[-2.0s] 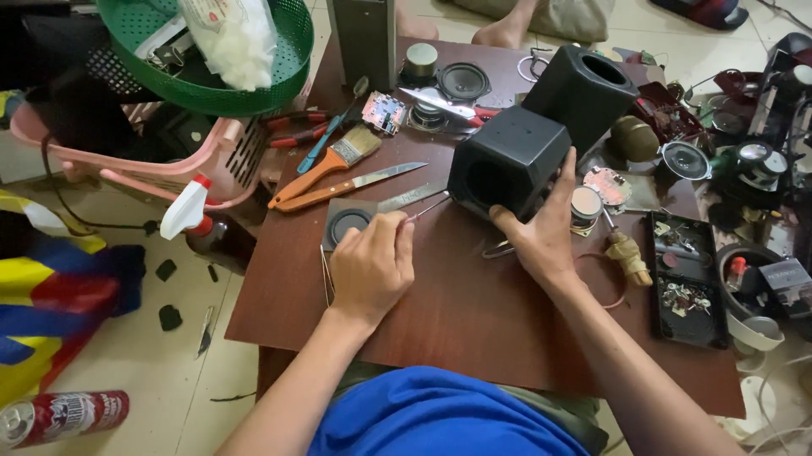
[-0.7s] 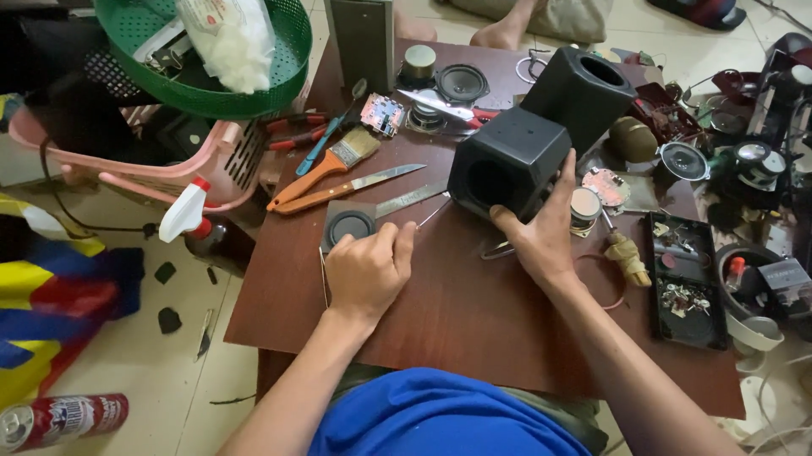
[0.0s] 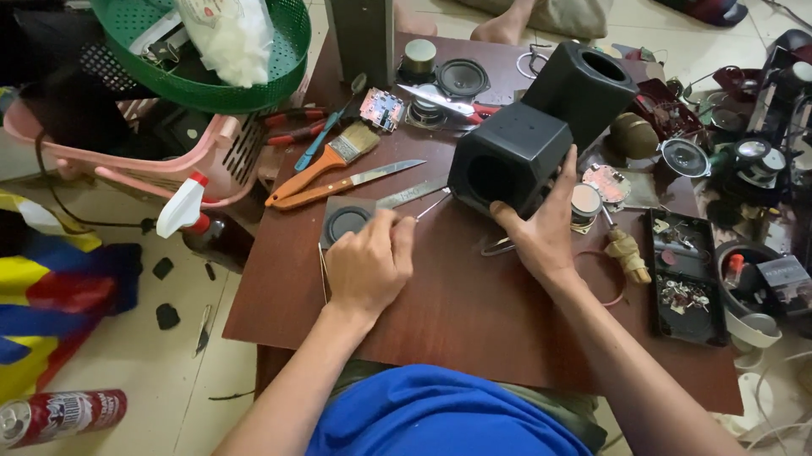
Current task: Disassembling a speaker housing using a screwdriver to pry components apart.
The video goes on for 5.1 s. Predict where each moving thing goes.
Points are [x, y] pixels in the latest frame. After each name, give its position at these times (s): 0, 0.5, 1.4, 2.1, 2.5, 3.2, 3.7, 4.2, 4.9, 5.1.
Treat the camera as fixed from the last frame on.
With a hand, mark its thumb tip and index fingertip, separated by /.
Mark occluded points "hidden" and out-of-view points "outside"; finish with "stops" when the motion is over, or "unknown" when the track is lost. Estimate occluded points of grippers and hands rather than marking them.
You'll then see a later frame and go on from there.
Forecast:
black octagonal speaker housing: [509, 158] [509, 158] [510, 163] [515, 158] [482, 161] [553, 160] [552, 161] [530, 159] [534, 153] [534, 153]
red-handled screwdriver: [416, 219] [415, 220] [414, 224] [393, 216] [384, 213] [433, 236] [501, 215] stops
left hand: [412, 219]/[399, 225] [411, 220]/[394, 241] [409, 223]/[391, 242] [385, 210]/[380, 242] [378, 204]/[377, 235] [433, 231]/[416, 237] [457, 182]/[463, 179] [461, 194]/[457, 181] [484, 225]/[481, 212] [496, 234]/[488, 218]
right hand: [489, 209]/[576, 145] [490, 208]/[577, 145] [490, 211]/[576, 148] [497, 213]/[593, 140] [480, 204]/[532, 144] [528, 196]/[627, 159] [535, 193]/[622, 164] [537, 167]/[574, 153] [498, 245]/[493, 219] [498, 254]/[502, 226]

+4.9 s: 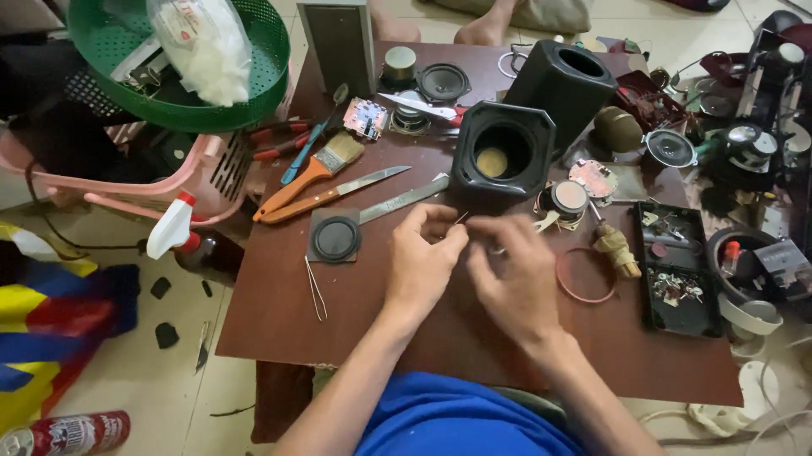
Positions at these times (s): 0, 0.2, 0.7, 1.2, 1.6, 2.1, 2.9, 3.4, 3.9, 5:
black octagonal speaker housing: [501, 156] [501, 156] [501, 156] [501, 156] [503, 157] [487, 174] [490, 176] [472, 180] [487, 174] [481, 173]
red-handled screwdriver: [458, 220] [458, 220] [458, 220] [433, 251] [403, 230] [386, 213] [385, 237] [388, 239] [376, 245] [396, 247]
left hand: [462, 229]/[459, 215] [474, 236]/[467, 221] [467, 232]/[470, 230] [434, 255]/[406, 231] [395, 244]/[394, 240] [390, 229]/[397, 193] [398, 243]/[401, 225] [397, 245]/[399, 233] [388, 251]/[389, 235] [413, 254]/[400, 248]
right hand: [475, 248]/[468, 222] [477, 256]/[479, 228] [698, 261]/[709, 259] [590, 201]/[606, 195] [528, 164]/[520, 176] [523, 196]/[507, 161] [506, 151]/[547, 132] [444, 243]/[547, 139] [472, 214]/[552, 136] [470, 222]/[549, 130]

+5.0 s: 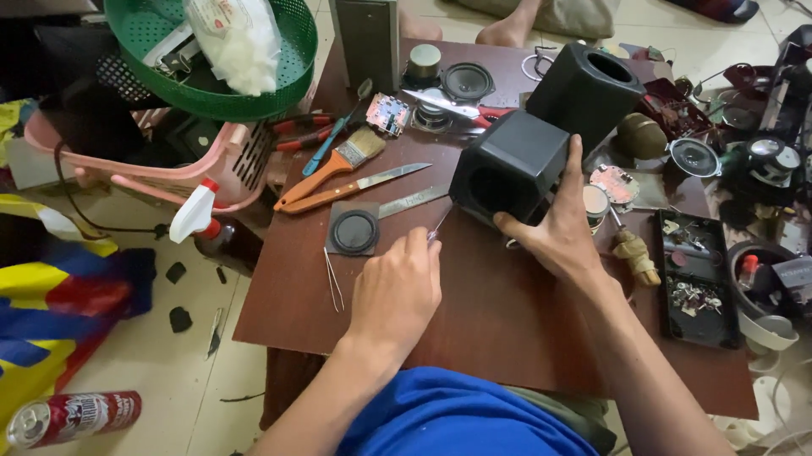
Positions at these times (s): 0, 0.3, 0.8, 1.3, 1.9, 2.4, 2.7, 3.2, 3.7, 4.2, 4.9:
left hand: [436, 247]/[423, 240] [415, 239]/[439, 249] [442, 245]/[421, 248] [442, 248]/[423, 244] [413, 227]/[427, 253] [428, 235]/[442, 270] [445, 247]/[429, 257] [405, 229]/[429, 242] [419, 225]/[415, 263] [416, 228]/[410, 257] [427, 245]/[411, 239]

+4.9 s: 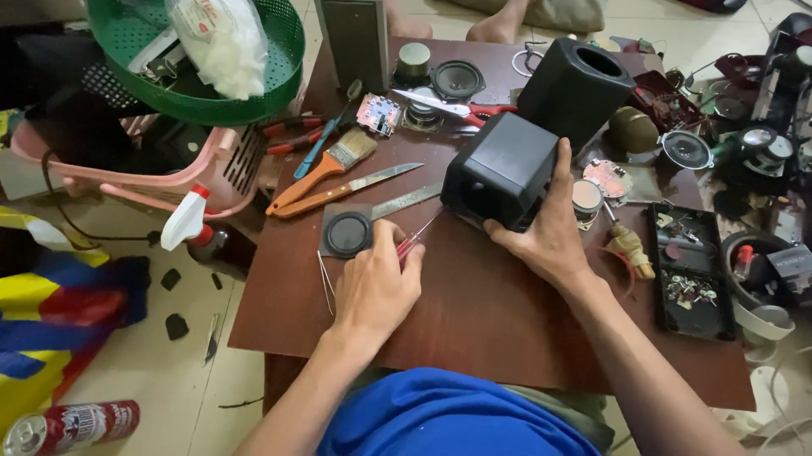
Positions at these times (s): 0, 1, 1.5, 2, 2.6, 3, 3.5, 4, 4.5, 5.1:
left hand: [419, 250]/[403, 243] [409, 247]/[396, 252] [412, 239]/[398, 260] [410, 238]/[394, 266] [418, 252]/[397, 246] [427, 256]/[401, 250] [420, 248]/[400, 247] [413, 241]/[398, 254] [405, 235]/[401, 267] [408, 244]/[400, 258]

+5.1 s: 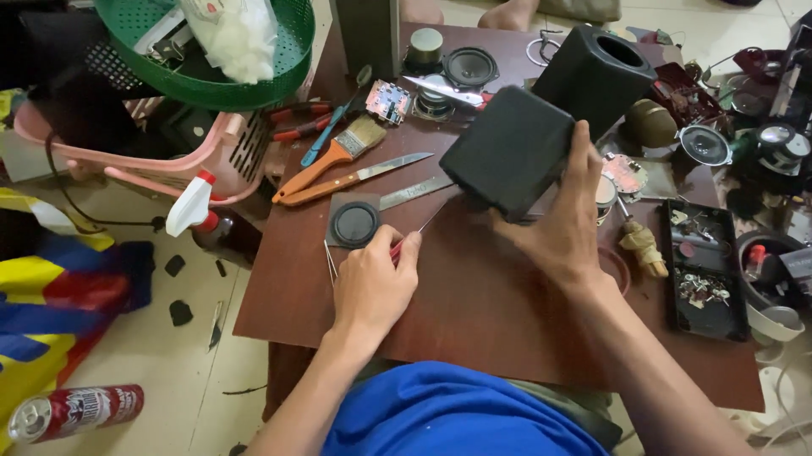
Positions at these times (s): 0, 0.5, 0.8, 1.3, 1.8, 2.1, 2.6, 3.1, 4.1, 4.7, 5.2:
black octagonal speaker housing: [507, 151] [503, 147] [543, 141] [556, 146] [556, 142] [549, 130] [526, 135] [530, 132] [530, 132] [530, 132] [526, 152]
red-handled screwdriver: [409, 242] [408, 244] [413, 242] [434, 272] [434, 272] hidden hidden hidden [463, 242] [440, 248] [412, 220]
left hand: [416, 237]/[407, 250] [415, 241]/[405, 251] [419, 244]/[407, 252] [467, 190]/[471, 188] [456, 183]/[466, 182] [463, 183]/[471, 180] [472, 195]/[461, 185] [487, 238]/[481, 224] [459, 240]/[445, 239] [437, 257]/[428, 268] [407, 226]/[412, 225]
right hand: [494, 211]/[589, 121] [511, 196]/[562, 123] [507, 200]/[624, 132] [516, 193]/[642, 142] [521, 184]/[642, 140] [527, 164]/[632, 139] [543, 137]/[566, 154] [502, 247]/[488, 224] [736, 283]/[752, 281] [581, 175]/[605, 177] [513, 191]/[586, 139]

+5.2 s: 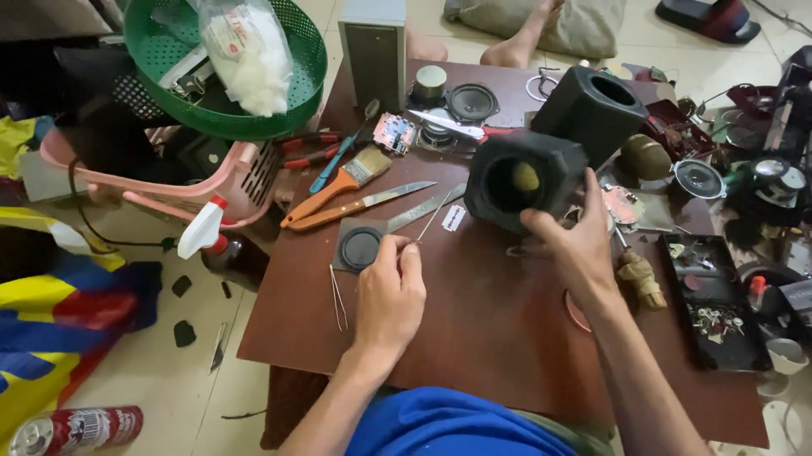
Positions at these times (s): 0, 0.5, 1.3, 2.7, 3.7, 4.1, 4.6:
black octagonal speaker housing: [525, 180] [520, 196] [517, 203] [521, 209] [523, 202] [524, 197] [524, 195]
red-handled screwdriver: [416, 242] [421, 239] [434, 249] [423, 256] [431, 257] [433, 246] [430, 247]
left hand: [411, 248]/[416, 247] [421, 246]/[421, 241] [430, 255]/[440, 271] [435, 265]/[416, 263] [426, 240]/[451, 254] [446, 254]/[430, 250] [452, 255]/[430, 249]
right hand: [513, 217]/[584, 168] [518, 224]/[584, 161] [521, 247]/[576, 153] [517, 262]/[586, 168] [502, 260]/[583, 174] [502, 256]/[583, 170] [502, 252]/[582, 167]

